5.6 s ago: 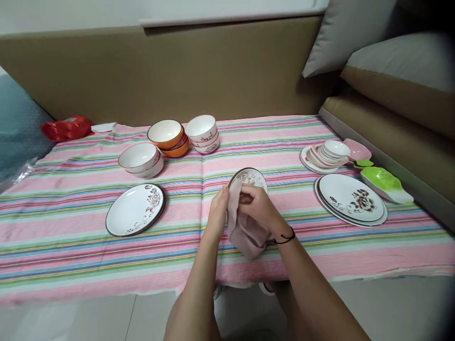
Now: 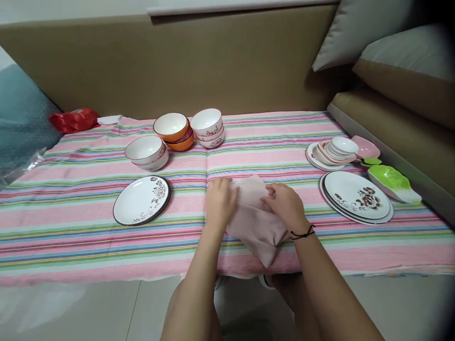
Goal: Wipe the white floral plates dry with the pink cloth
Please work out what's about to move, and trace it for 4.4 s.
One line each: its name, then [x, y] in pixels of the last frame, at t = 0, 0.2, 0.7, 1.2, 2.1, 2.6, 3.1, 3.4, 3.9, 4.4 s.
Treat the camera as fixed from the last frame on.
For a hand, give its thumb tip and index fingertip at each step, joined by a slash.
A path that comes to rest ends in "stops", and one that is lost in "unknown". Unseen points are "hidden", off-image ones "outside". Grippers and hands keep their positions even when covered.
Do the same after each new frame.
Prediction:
pink cloth: [257, 218] [260, 218] [262, 216] [260, 214] [265, 213] [260, 212] [255, 216] [251, 219] [247, 225] [248, 219]
left hand: [236, 188]/[233, 183] [269, 221]/[262, 196] [268, 232]/[258, 193] [221, 186]/[225, 185] [220, 191]/[223, 190] [220, 191]/[222, 188] [227, 191]/[232, 198] [227, 190]/[231, 197] [227, 189]/[230, 193] [227, 188]/[230, 191]
right hand: [265, 196]/[266, 189] [272, 199]/[276, 196] [280, 176]/[277, 164] [238, 203]/[231, 189] [247, 205]/[249, 192] [245, 204]/[247, 193] unknown

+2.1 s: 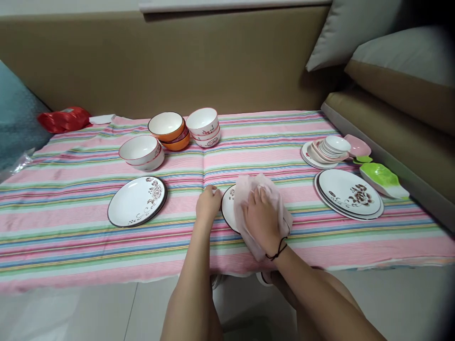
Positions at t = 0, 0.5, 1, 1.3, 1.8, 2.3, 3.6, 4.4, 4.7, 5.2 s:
white floral plate: [246, 207] [246, 208] [249, 207] [249, 208] [250, 206] [250, 206] [247, 205] [243, 202] [242, 202] [233, 203]
pink cloth: [262, 212] [257, 211] [252, 215] [249, 218] [245, 224] [245, 218] [251, 219] [248, 230] [245, 215] [248, 211]
left hand: [217, 191]/[220, 190] [218, 190]/[220, 188] [224, 191]/[229, 197] [224, 189]/[229, 197] [224, 188]/[227, 193] [224, 188]/[227, 191] [234, 193]/[225, 199] [230, 183]/[225, 189] [234, 183]/[230, 187] [223, 183]/[224, 181]

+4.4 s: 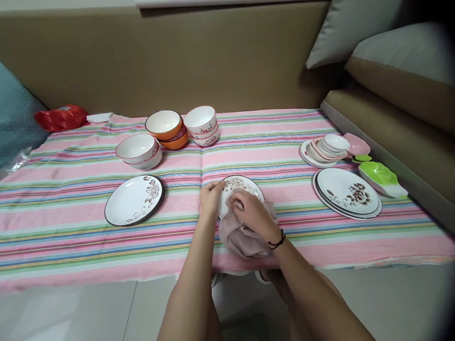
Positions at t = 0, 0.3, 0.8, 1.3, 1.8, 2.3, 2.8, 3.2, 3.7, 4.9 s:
white floral plate: [241, 201] [240, 201] [230, 202] [226, 189] [231, 220] [227, 191] [234, 208] [226, 190] [234, 210] [228, 191]
pink cloth: [245, 229] [243, 214] [246, 210] [240, 215] [247, 228] [240, 216] [245, 222] [243, 218] [243, 220] [244, 216]
left hand: [228, 182]/[223, 189] [232, 182]/[228, 186] [220, 182]/[222, 180] [200, 177]/[212, 174] [224, 189]/[227, 192] [205, 178]/[212, 177] [223, 184]/[226, 183] [208, 173]/[212, 171] [226, 186]/[229, 182] [208, 175]/[209, 171]
right hand: [240, 203]/[233, 203] [236, 197]/[235, 181] [237, 191]/[239, 180] [249, 186]/[255, 195] [244, 189]/[256, 198] [246, 184]/[251, 192] [246, 185]/[258, 194] [249, 185]/[257, 193] [246, 184]/[258, 192] [249, 179]/[261, 190]

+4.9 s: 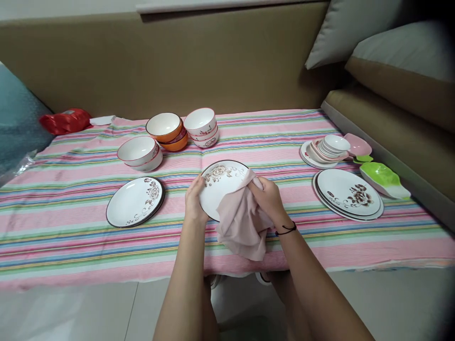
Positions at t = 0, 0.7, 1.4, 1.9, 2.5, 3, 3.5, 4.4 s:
white floral plate: [226, 192] [231, 186] [233, 203] [234, 204] [233, 202] [232, 212] [233, 213] [231, 192]
pink cloth: [242, 218] [250, 209] [247, 215] [245, 216] stops
left hand: [206, 177]/[208, 173] [209, 172]/[213, 175] [221, 182]/[226, 187] [222, 182]/[226, 188] [222, 180]/[226, 186] [230, 187]/[229, 196] [226, 185]/[227, 194] [210, 175]/[220, 179]
right hand: [248, 180]/[260, 192] [268, 173]/[267, 185] [255, 177]/[267, 192] [250, 178]/[259, 189] [248, 179]/[245, 170] [250, 176]/[259, 194] [244, 183]/[249, 189] [255, 180]/[262, 193]

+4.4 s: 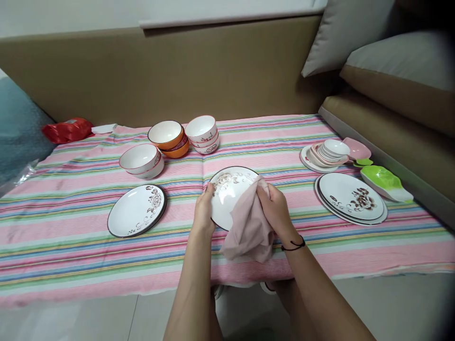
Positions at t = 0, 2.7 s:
left hand: [213, 182]/[223, 185] [224, 198]/[224, 185]
right hand: [258, 186]/[266, 199] [254, 192]/[255, 197]

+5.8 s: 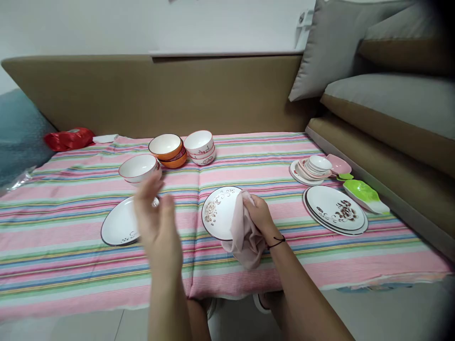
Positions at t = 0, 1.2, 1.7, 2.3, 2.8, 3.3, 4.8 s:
white floral plate: [225, 213] [230, 212] [229, 214] [222, 213] [224, 191] [223, 216] [229, 237]
pink cloth: [245, 233] [243, 228] [244, 229] [240, 228] [230, 225] [238, 227] [245, 245]
left hand: [173, 197]/[163, 182] [206, 191]/[219, 192] [209, 192]/[220, 192] [198, 190]/[207, 193] [214, 190]/[212, 188] [210, 198]/[214, 199] [226, 203]/[227, 218]
right hand: [245, 197]/[246, 204] [246, 193]/[252, 203] [248, 192]/[250, 203] [244, 193]/[246, 204] [237, 196]/[243, 194] [242, 195]/[241, 195] [239, 207]/[241, 210]

